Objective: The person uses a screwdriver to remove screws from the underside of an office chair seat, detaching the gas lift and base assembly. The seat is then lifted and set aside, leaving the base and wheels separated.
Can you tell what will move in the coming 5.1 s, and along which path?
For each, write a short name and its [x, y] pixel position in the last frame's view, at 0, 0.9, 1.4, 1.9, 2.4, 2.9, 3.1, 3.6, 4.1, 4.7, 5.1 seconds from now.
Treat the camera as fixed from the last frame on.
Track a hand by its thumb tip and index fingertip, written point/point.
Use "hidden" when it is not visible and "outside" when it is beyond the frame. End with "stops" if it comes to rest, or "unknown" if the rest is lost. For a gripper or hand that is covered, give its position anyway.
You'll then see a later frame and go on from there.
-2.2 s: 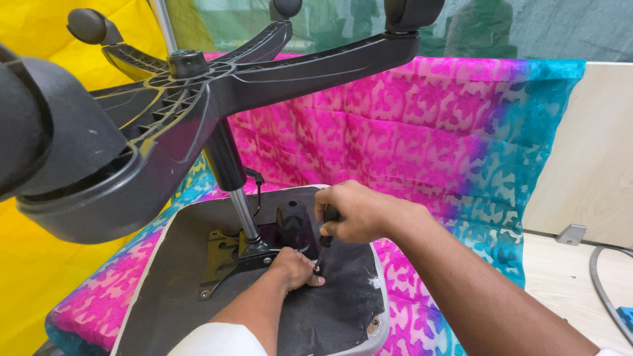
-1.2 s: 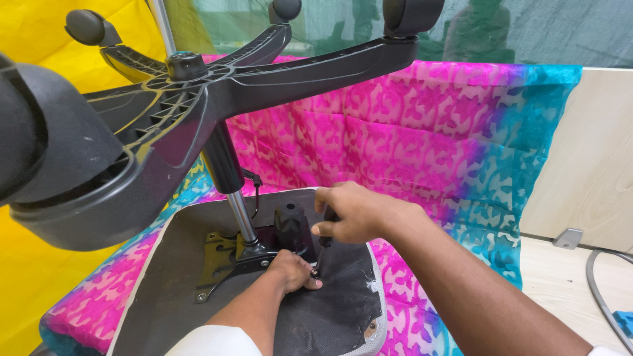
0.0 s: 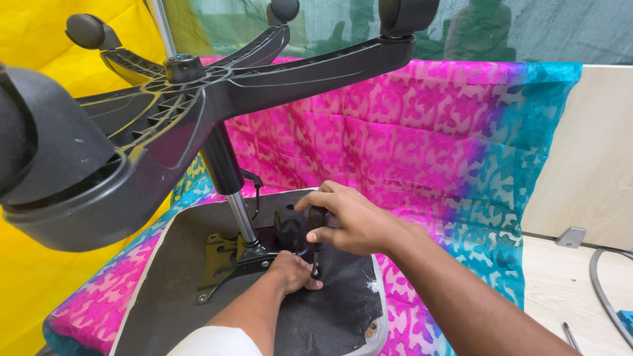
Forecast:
right hand: [310, 241]/[299, 208] [323, 228]/[321, 198] [324, 217]/[323, 192] [329, 213]/[323, 186] [321, 223]/[321, 194] [327, 210]/[319, 190] [315, 222]/[317, 198] [327, 214]/[321, 191] [322, 214]/[326, 190] [322, 222]/[325, 197] [325, 222]/[319, 199]

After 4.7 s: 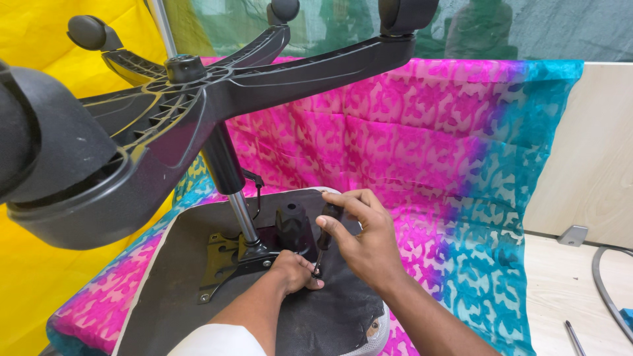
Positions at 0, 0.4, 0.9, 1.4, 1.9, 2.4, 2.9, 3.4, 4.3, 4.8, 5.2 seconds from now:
black-handled screwdriver: [324, 238] [330, 242] [327, 244] [323, 244] [326, 245] [328, 246] [328, 246] [334, 249] [335, 239] [325, 236] [320, 242]
right hand: [324, 222]/[326, 197] [326, 221]/[320, 199] [331, 230]/[334, 219] [329, 240]/[322, 226] [337, 239]/[325, 233] [334, 242]/[325, 226] [334, 239]/[329, 224] [338, 242]/[337, 234] [327, 217]/[336, 212] [311, 219]/[325, 208] [318, 242]/[297, 219]

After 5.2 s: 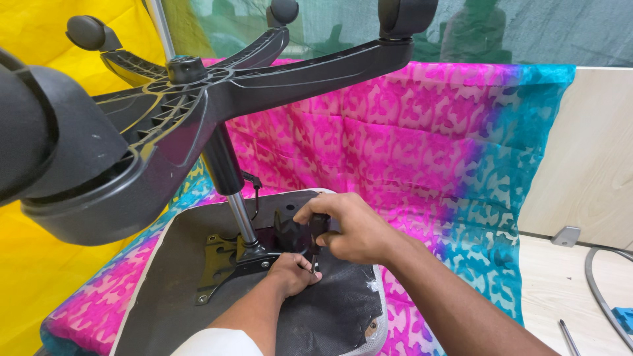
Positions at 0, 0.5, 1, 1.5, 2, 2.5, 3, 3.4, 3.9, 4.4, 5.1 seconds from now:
black-handled screwdriver: [318, 242] [334, 243] [355, 232] [344, 272] [338, 269] [336, 273] [341, 282] stops
metal screw: [314, 272] [314, 270] [310, 268] [309, 279] [323, 286] [322, 296] [339, 309] [369, 303] [429, 320] outside outside
left hand: [322, 276]/[311, 277] [322, 275]/[311, 275] [318, 267]/[309, 273] [306, 274]/[312, 279] [325, 276]/[325, 290] [327, 282]/[324, 300] [317, 307]/[320, 287] [330, 311]/[326, 290] [333, 294]/[328, 289] stops
right hand: [317, 242]/[296, 218] [348, 245]/[334, 233] [358, 229]/[370, 219] [344, 293]/[364, 280] [333, 298]/[340, 284] [325, 302]/[328, 296] [341, 314]/[346, 309] [372, 310]/[371, 306] [430, 330]/[432, 329] outside outside

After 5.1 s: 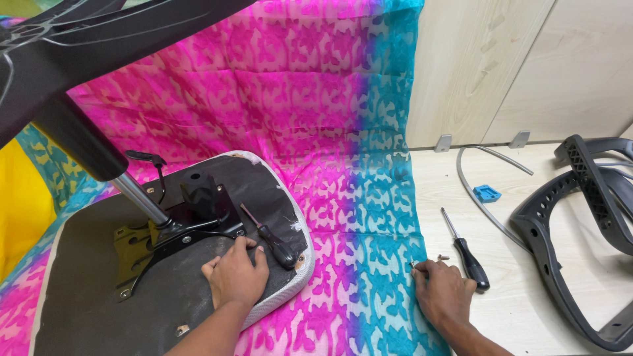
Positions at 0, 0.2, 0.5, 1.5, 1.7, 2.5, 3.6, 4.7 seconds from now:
black-handled screwdriver: [267, 236] [267, 236] [267, 236] [267, 232] [271, 230] [340, 213] hidden [320, 234]
left hand: [259, 250]/[253, 248] [260, 249]/[252, 247] [258, 249]/[250, 247] [255, 258]/[233, 244] [232, 247]/[202, 233] [131, 165]/[122, 177] [110, 147]/[107, 144] [121, 148]/[111, 146]
right hand: [414, 273]/[417, 271] [412, 269]/[416, 270] [369, 246]/[373, 239] [273, 256]/[289, 238] [282, 245]/[296, 239] [330, 225]/[346, 203] [183, 203]/[195, 174] [162, 231]/[196, 203]

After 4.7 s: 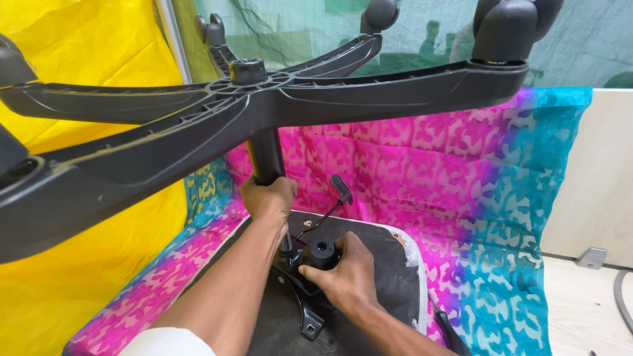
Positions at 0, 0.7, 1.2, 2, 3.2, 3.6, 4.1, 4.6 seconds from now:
black-handled screwdriver: [444, 323] [444, 323] [444, 323] [454, 320] [427, 232] [392, 232] [380, 228] [370, 229]
left hand: [292, 186]/[284, 183] [295, 192]/[283, 187] [288, 217]/[274, 210] [370, 309]/[374, 292] [376, 312]/[359, 276] stops
right hand: [303, 269]/[336, 250] [304, 282]/[341, 256] [338, 283]/[355, 268] [457, 340]/[466, 321] [430, 203]/[454, 205] [385, 210]/[405, 199] [370, 210]/[389, 201] [346, 213]/[374, 198]

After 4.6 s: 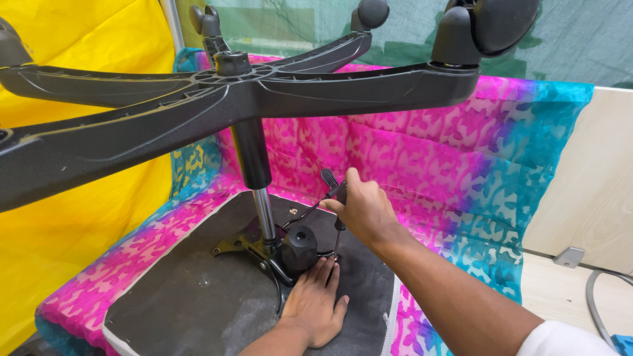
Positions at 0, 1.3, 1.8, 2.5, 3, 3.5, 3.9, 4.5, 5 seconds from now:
black-handled screwdriver: [340, 221] [336, 220] [336, 219] [334, 219] [333, 218] [336, 219] [331, 220] [319, 215] [339, 215]
right hand: [322, 204]/[349, 191] [322, 198]/[345, 189] [324, 202]/[343, 186] [322, 199]/[340, 186] [319, 202]/[336, 182] [326, 200]/[340, 182] [321, 211]/[323, 195] [311, 210]/[311, 186] [330, 193]/[338, 172]

